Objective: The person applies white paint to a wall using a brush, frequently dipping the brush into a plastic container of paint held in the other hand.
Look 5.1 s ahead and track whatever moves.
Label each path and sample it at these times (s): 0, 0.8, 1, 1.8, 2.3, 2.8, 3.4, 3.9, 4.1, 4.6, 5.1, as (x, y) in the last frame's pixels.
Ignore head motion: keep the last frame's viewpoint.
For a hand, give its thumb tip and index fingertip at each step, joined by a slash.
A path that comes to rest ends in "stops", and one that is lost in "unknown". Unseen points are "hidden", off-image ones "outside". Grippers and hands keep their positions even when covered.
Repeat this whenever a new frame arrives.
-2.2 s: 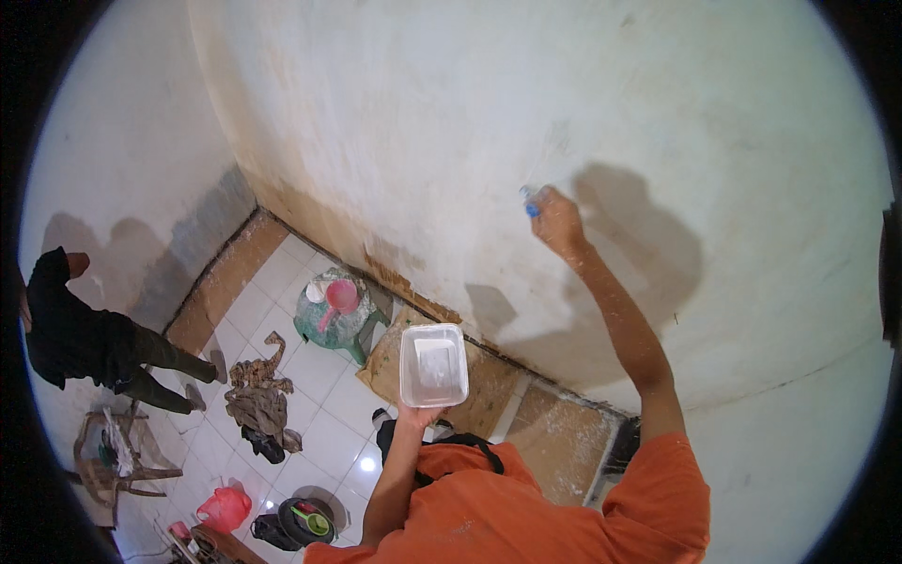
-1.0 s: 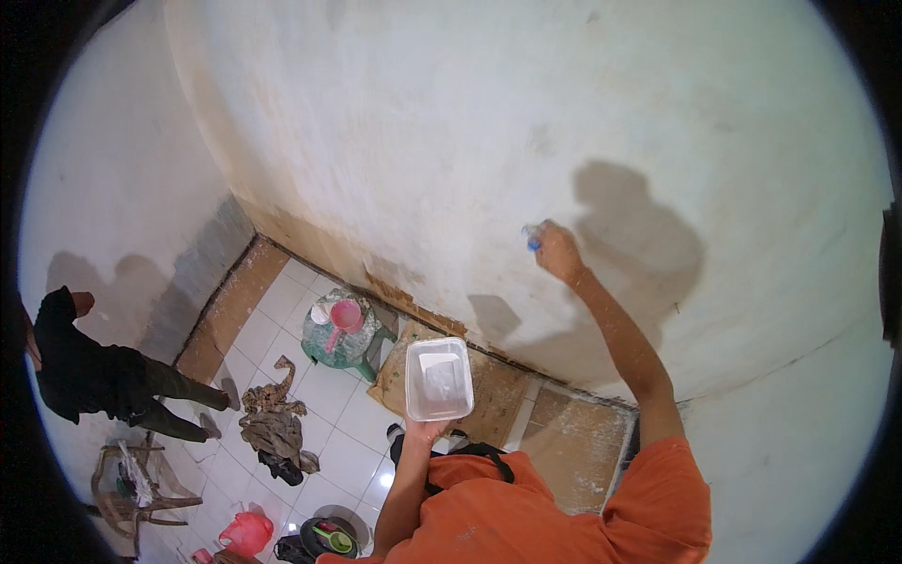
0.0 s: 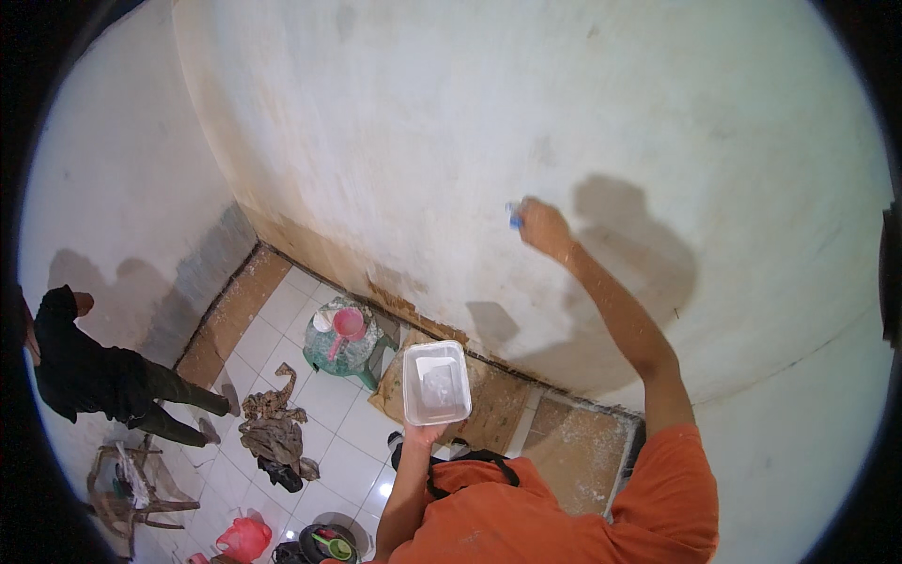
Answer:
blue-handled paintbrush: (516, 216) (563, 224) (550, 244) (547, 272) (530, 325) (515, 333) (506, 272) (513, 243) (517, 289) (557, 242) (520, 295)
white rectangular plastic paint container: (435, 382) (443, 380) (440, 383) (438, 386) (432, 394) (417, 401) (413, 405) stops
left hand: (414, 379)/(442, 365) (416, 379)/(443, 366) (415, 379)/(443, 366) (418, 380)/(445, 369) (408, 393)/(432, 383) (395, 393)/(421, 385) (394, 399)/(415, 388) (388, 400)/(416, 392) (383, 408)/(410, 401) (396, 396)/(419, 388) (389, 403)/(418, 397)
right hand: (524, 220)/(523, 216) (563, 234)/(557, 222) (555, 247)/(546, 239) (551, 283)/(549, 270) (532, 336)/(528, 323) (514, 343)/(508, 336) (502, 269)/(504, 270) (502, 259)/(500, 258) (500, 299)/(497, 301) (556, 250)/(549, 250) (511, 300)/(507, 308)

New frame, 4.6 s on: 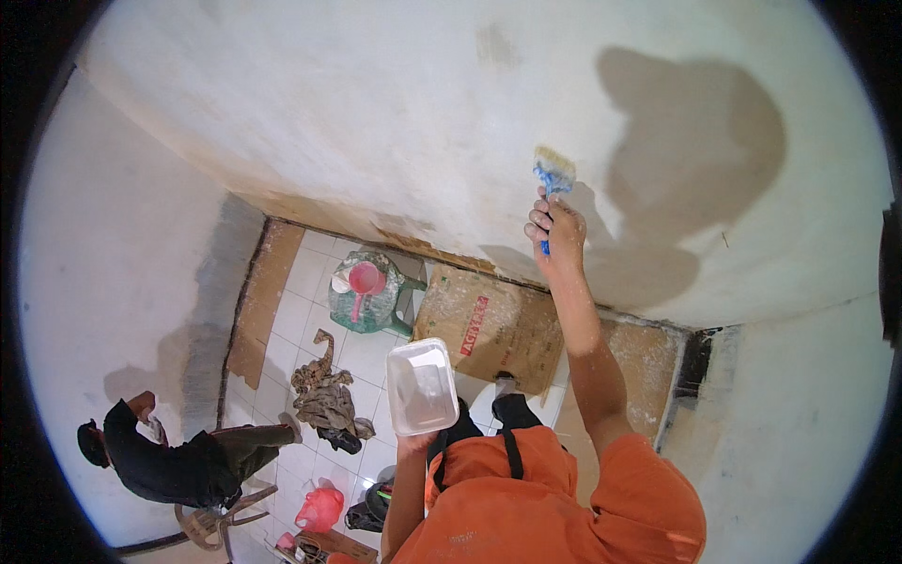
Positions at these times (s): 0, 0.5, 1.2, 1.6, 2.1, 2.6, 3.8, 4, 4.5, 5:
blue-handled paintbrush: (551, 183) (528, 231) (459, 144) (525, 241) (565, 191) (555, 248) (629, 179) (696, 107) (621, 248) (774, 35)
white rectangular plastic paint container: (421, 386) (422, 390) (421, 393) (420, 391) (426, 393) (427, 394) (448, 387) (445, 396) (456, 439) (461, 450)
left hand: (400, 383)/(424, 369) (396, 390)/(426, 375) (395, 393)/(423, 376) (391, 396)/(420, 379) (400, 392)/(431, 379) (400, 394)/(431, 384) (418, 386)/(451, 373) (420, 396)/(453, 378) (428, 441)/(460, 421) (436, 455)/(464, 433)
right hand: (551, 194)/(542, 195) (518, 239)/(516, 248) (449, 166)/(447, 173) (507, 239)/(505, 244) (556, 208)/(546, 223) (546, 248)/(541, 257) (619, 183)/(617, 184) (690, 131)/(671, 129) (610, 243)/(607, 250) (767, 53)/(749, 44)

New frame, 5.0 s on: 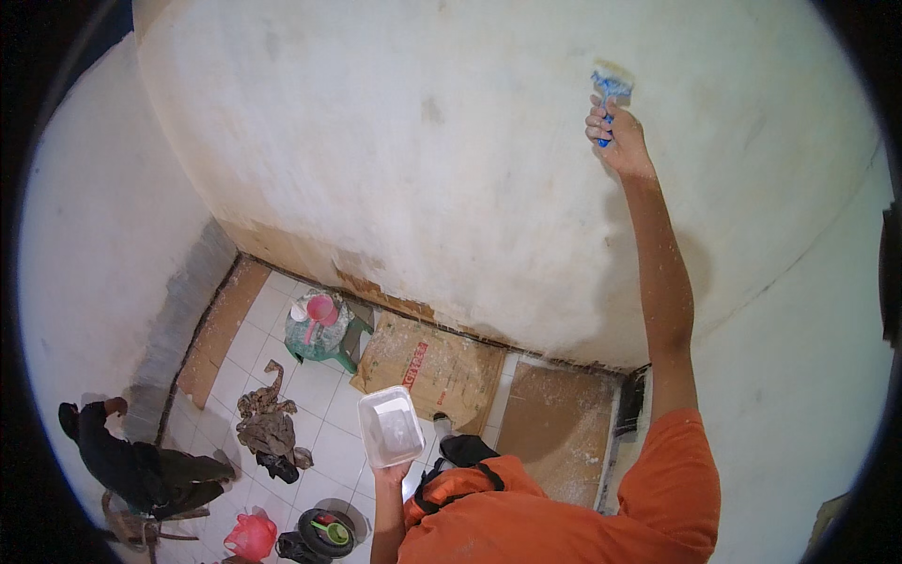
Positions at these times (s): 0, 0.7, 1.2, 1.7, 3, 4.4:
blue-handled paintbrush: (609, 92) (554, 272) (589, 183) (525, 310) (471, 374) (435, 390)
white rectangular plastic paint container: (390, 427) (381, 458) (400, 456) (411, 455) (435, 400) (440, 401)
left hand: (368, 427)/(394, 413) (362, 458)/(383, 445) (379, 454)/(400, 442) (393, 455)/(412, 444) (419, 405)/(428, 397) (419, 408)/(433, 396)
right hand: (603, 105)/(590, 103) (554, 265)/(552, 270) (582, 197)/(569, 209) (523, 318)/(518, 326) (475, 384)/(469, 392) (439, 402)/(433, 406)

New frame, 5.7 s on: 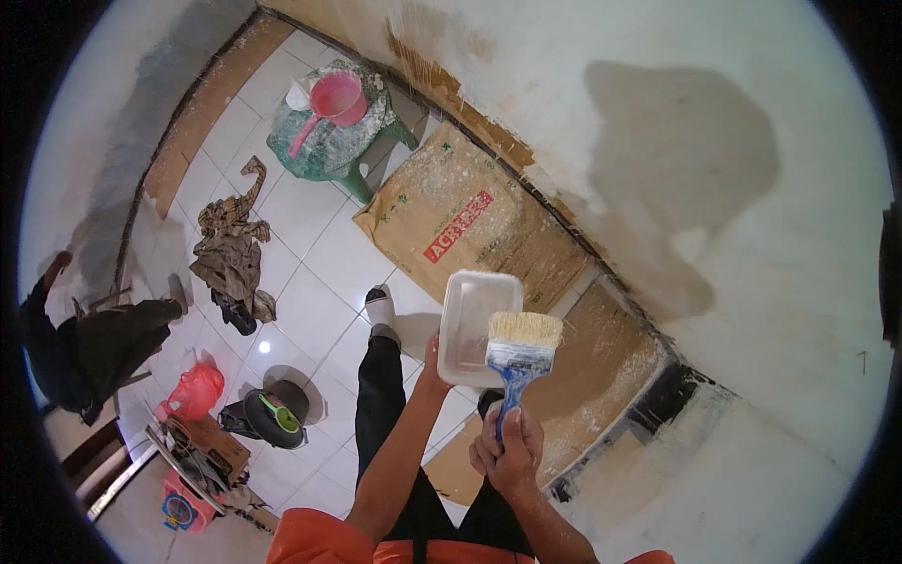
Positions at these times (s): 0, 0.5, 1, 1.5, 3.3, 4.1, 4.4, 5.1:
blue-handled paintbrush: (517, 369) (431, 302) (505, 155) (500, 144) (463, 114) (516, 136) (526, 100) (517, 160)
white rectangular plastic paint container: (478, 329) (450, 286) (412, 306) (425, 314) (437, 317) (443, 320) stops
left hand: (442, 331)/(467, 319) (412, 271)/(439, 266) (383, 298)/(407, 291) (397, 309)/(416, 302) (409, 316)/(428, 308) (412, 319)/(432, 312) (414, 319)/(436, 312) (410, 325)/(430, 318)
right hand: (509, 404)/(489, 414) (448, 345)/(426, 359) (489, 167)/(478, 175) (487, 144)/(485, 149) (448, 116)/(453, 115) (504, 143)/(500, 149) (526, 99)/(530, 99) (505, 158)/(504, 161)

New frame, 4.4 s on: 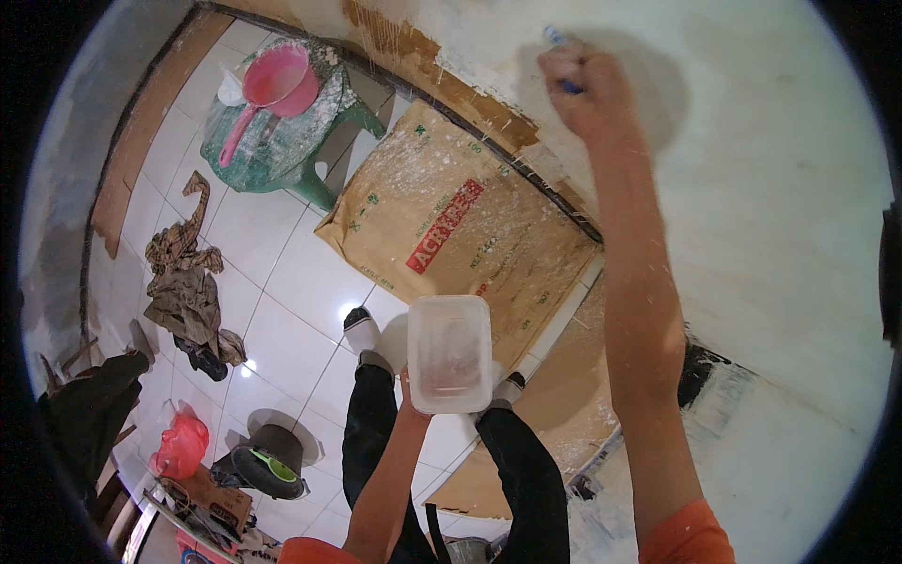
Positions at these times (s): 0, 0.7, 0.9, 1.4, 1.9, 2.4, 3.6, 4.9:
blue-handled paintbrush: (558, 49) (522, 137) (523, 67) (486, 95) (581, 1) (529, 123) (643, 60) (585, 56)
white rectangular plastic paint container: (450, 354) (452, 358) (446, 357) (417, 348) (428, 346) (437, 346) (456, 349) (331, 400)
left hand: (412, 355)/(438, 342) (407, 362)/(431, 349) (404, 361)/(427, 349) (377, 349)/(403, 330) (385, 348)/(411, 330) (402, 344)/(427, 329) (415, 352)/(445, 334) (284, 391)/(335, 364)
right hand: (558, 48)/(564, 48) (506, 135)/(506, 140) (514, 71)/(518, 74) (476, 101)/(472, 112) (543, 21)/(542, 31) (522, 125)/(520, 139) (647, 62)/(650, 81) (556, 73)/(543, 83)

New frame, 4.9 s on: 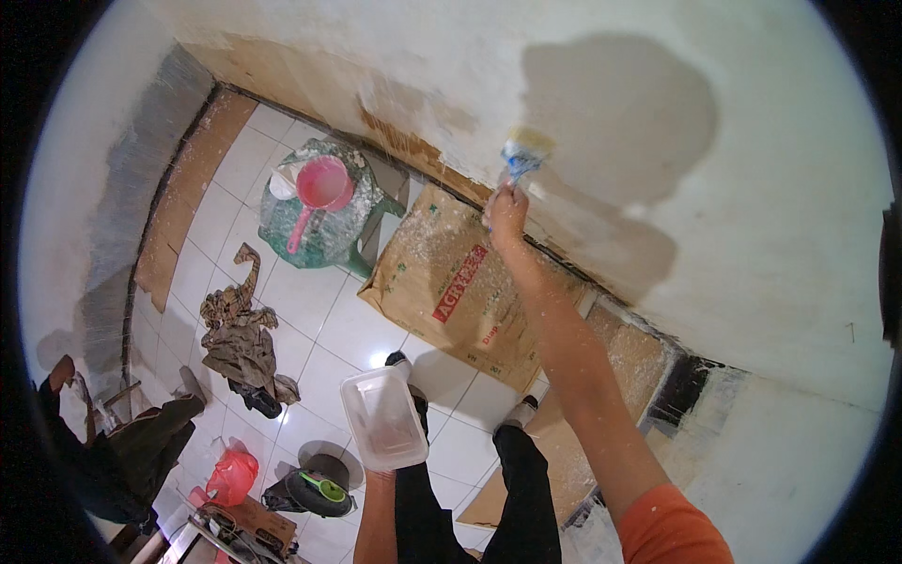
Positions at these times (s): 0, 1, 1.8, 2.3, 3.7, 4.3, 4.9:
blue-handled paintbrush: (521, 162) (541, 223) (588, 221) (726, 248) (619, 421) (631, 425) (686, 389)
white rectangular plastic paint container: (383, 419) (404, 447) (428, 449) (438, 446) (586, 423) (594, 435) (626, 385)
left hand: (351, 415)/(384, 395) (379, 442)/(415, 418) (401, 448)/(440, 422) (413, 442)/(450, 418) (558, 430)/(577, 413) (570, 433)/(583, 423) (601, 385)/(616, 374)
right hand: (503, 180)/(496, 190) (535, 222)/(532, 230) (574, 237)/(572, 247) (710, 267)/(697, 277) (622, 453)/(622, 432) (632, 431)/(636, 420) (686, 391)/(690, 384)

